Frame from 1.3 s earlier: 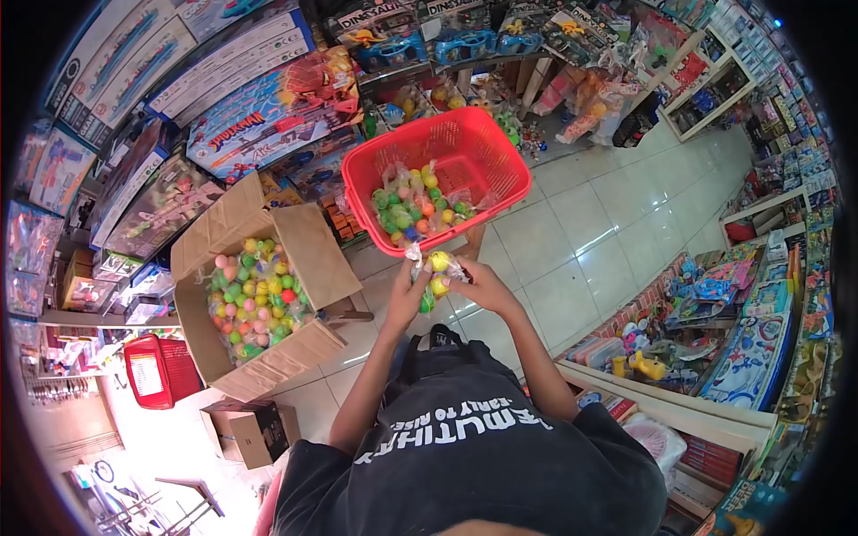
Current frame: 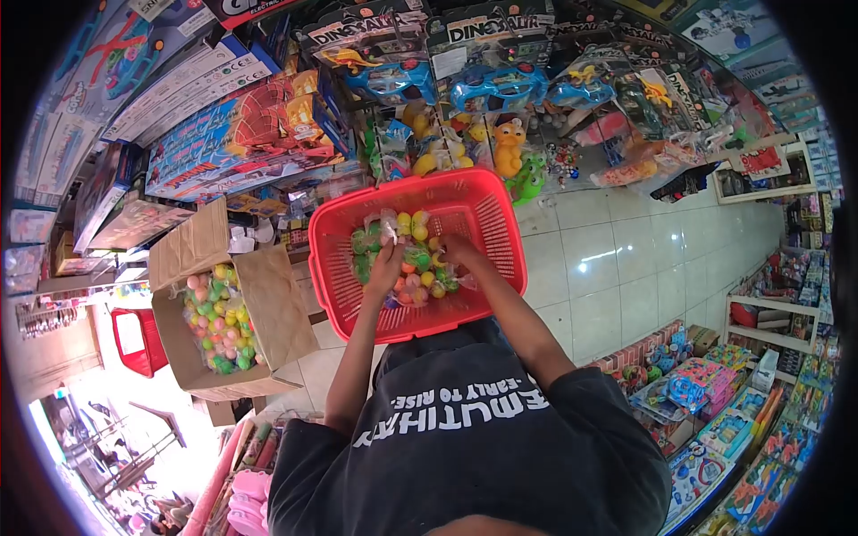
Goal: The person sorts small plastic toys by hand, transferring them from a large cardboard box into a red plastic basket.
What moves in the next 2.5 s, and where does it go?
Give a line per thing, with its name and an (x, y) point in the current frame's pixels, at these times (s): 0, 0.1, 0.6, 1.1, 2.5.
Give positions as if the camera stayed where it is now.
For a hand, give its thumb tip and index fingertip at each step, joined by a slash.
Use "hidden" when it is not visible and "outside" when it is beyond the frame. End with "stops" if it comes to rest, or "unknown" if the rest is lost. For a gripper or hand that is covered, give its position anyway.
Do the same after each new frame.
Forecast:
clear packet of yellow and green plastic toys: (414, 241) (414, 241) (431, 232) (439, 232) (430, 228)
left hand: (401, 238)/(401, 237) (400, 234)/(401, 231) (435, 220)/(433, 215) (434, 228)/(440, 213) (424, 257)/(422, 234)

